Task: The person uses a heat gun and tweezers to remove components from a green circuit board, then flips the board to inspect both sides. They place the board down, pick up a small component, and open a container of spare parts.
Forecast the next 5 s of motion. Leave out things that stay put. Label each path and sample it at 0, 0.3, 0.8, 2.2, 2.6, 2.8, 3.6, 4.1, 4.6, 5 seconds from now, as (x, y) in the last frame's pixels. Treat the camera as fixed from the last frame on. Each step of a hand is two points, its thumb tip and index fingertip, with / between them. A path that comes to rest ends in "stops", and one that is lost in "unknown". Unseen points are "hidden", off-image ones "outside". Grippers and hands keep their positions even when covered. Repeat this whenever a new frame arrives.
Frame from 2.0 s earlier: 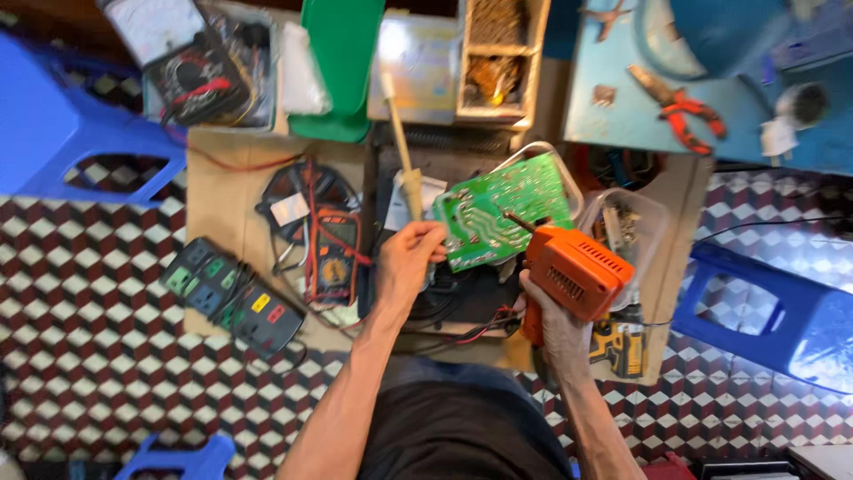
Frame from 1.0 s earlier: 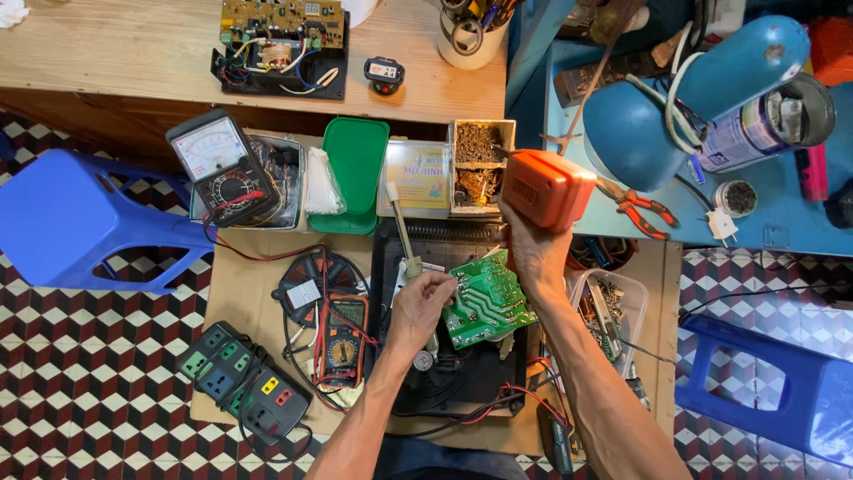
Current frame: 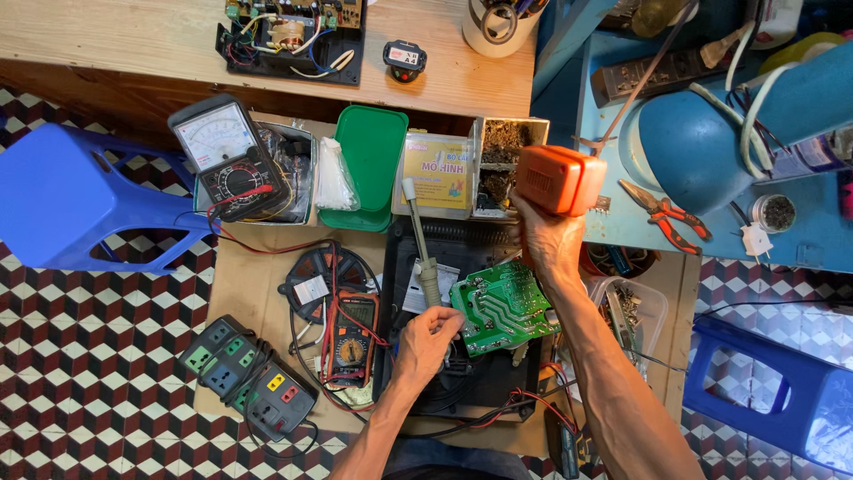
orange soldering gun: (557, 181) (559, 181) (557, 176) (554, 359) (570, 360) (566, 356) (562, 356) (659, 318) (662, 303) (662, 308)
left hand: (459, 318)/(459, 318) (451, 315)/(453, 312) (442, 309)/(446, 308) (451, 313)/(448, 312) stops
right hand: (514, 196)/(527, 189) (517, 195)/(529, 186) (515, 189)/(527, 182) (514, 368)/(517, 353) (525, 367)/(530, 358) (523, 367)/(526, 354) (518, 366)/(523, 353) (607, 310)/(609, 308) (610, 294)/(613, 293) (610, 301)/(613, 297)

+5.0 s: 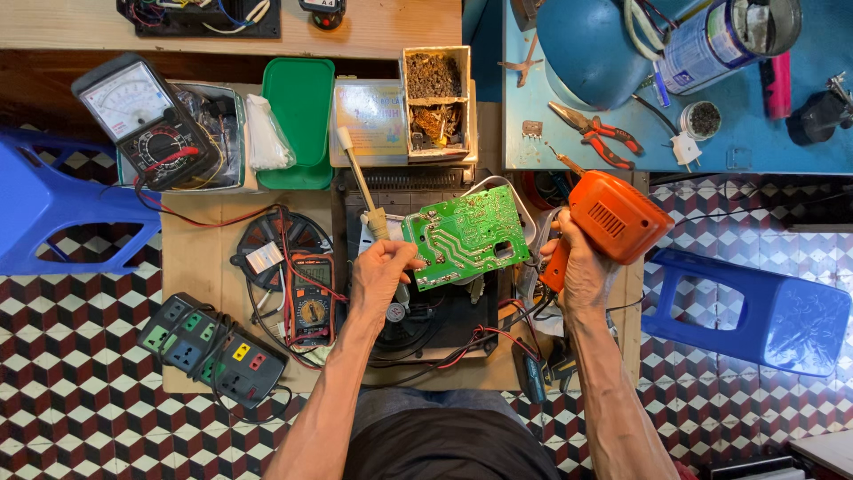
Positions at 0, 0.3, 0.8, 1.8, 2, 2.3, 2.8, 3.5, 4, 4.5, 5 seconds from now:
orange soldering gun: (616, 217) (614, 217) (523, 278) (514, 279) (515, 279) (518, 277) (512, 280) stops
right hand: (564, 218)/(569, 214) (563, 217)/(566, 214) (481, 294)/(486, 284) (474, 294)/(477, 288) (475, 294)/(477, 287) (477, 291)/(479, 284) (474, 293)/(475, 290) stops

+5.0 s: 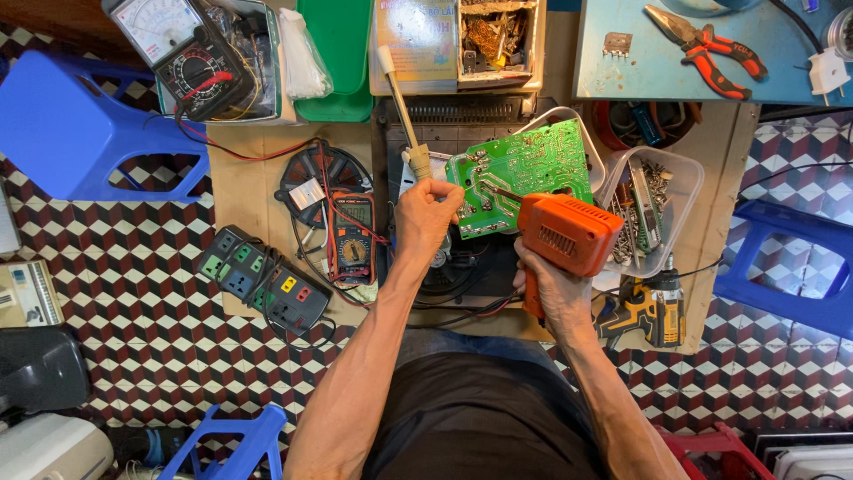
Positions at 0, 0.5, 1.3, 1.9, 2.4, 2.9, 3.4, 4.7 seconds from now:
orange soldering gun: (566, 235) (567, 235) (565, 236) (564, 235) (564, 236) (564, 236) (565, 235) (720, 161)
right hand: (520, 247)/(524, 248) (521, 246)/(524, 245) (520, 248)/(523, 248) (518, 247)/(523, 246) (520, 247)/(523, 247) (519, 248)/(523, 245) (519, 247)/(522, 247) (654, 156)/(653, 158)

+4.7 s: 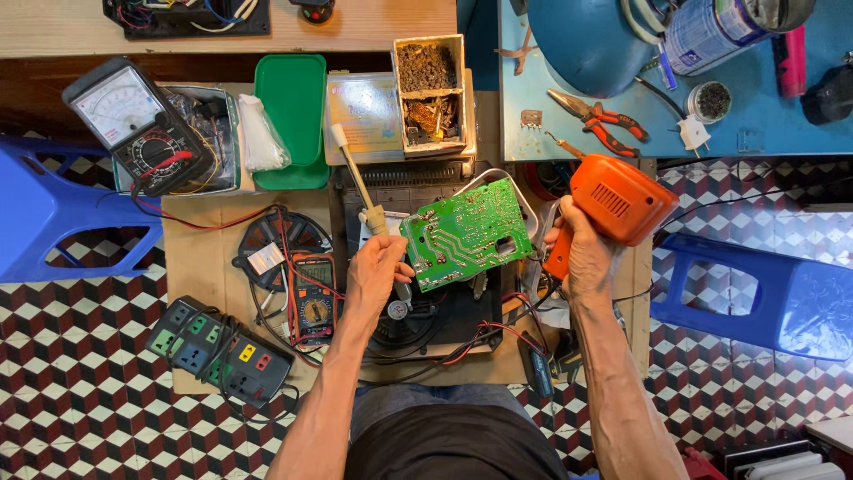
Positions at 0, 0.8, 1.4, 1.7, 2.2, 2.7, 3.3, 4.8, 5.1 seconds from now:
orange soldering gun: (617, 201) (620, 197) (617, 191) (619, 191) (615, 193) (617, 216) (522, 271) (506, 268) (506, 268)
right hand: (567, 200)/(567, 202) (569, 198)/(572, 199) (565, 192)/(569, 193) (568, 193)/(570, 195) (565, 196)/(567, 196) (561, 218)/(561, 217) (479, 287)/(482, 276) (466, 284)/(467, 279) (467, 286)/(467, 278)

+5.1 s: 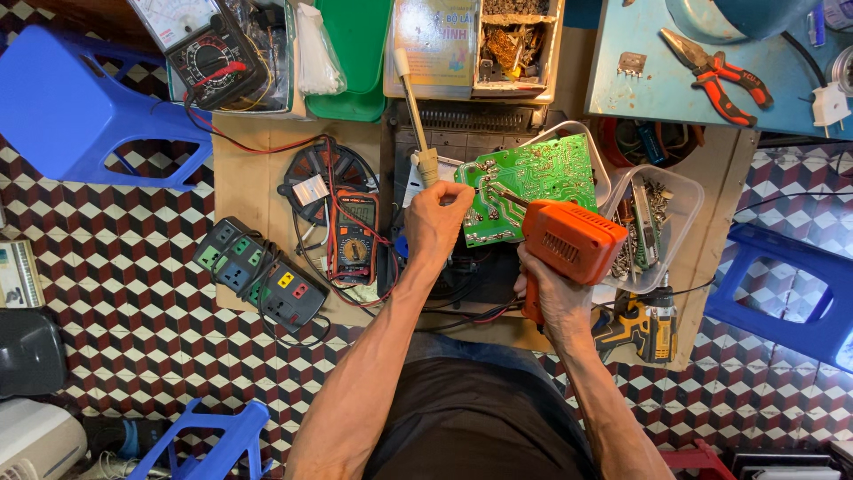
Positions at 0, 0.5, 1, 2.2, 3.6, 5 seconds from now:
orange soldering gun: (572, 243) (572, 243) (571, 241) (567, 239) (607, 255) (578, 243)
right hand: (525, 255)/(525, 247) (525, 253)/(526, 246) (524, 251)/(526, 251) (520, 249)/(524, 251) (557, 259)/(557, 250) (529, 254)/(533, 246)

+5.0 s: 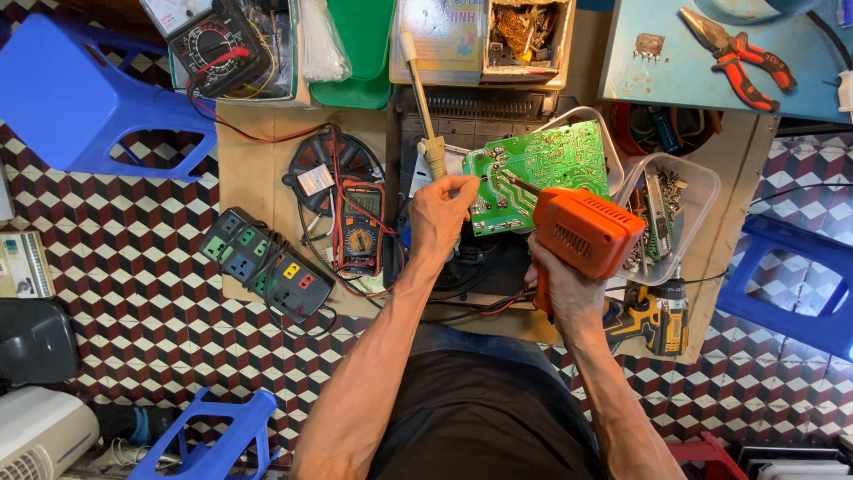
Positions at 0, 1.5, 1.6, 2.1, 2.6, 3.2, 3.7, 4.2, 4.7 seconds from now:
orange soldering gun: (584, 233) (578, 231) (579, 231) (579, 230) (577, 230) (576, 231) (575, 231) (590, 235) (653, 277)
left hand: (476, 183)/(472, 183) (476, 182)/(472, 181) (476, 181)/(471, 182) (478, 179)/(473, 180) (480, 179)/(473, 180) (482, 181)/(475, 180) (475, 179)/(470, 180) (467, 176)/(462, 177) (473, 194)/(457, 170)
right hand: (533, 245)/(538, 236) (530, 242)/(532, 239) (531, 242)/(532, 237) (531, 242)/(532, 235) (530, 241)/(533, 234) (529, 243)/(533, 237) (527, 245)/(534, 237) (537, 247)/(545, 234) (605, 277)/(635, 263)

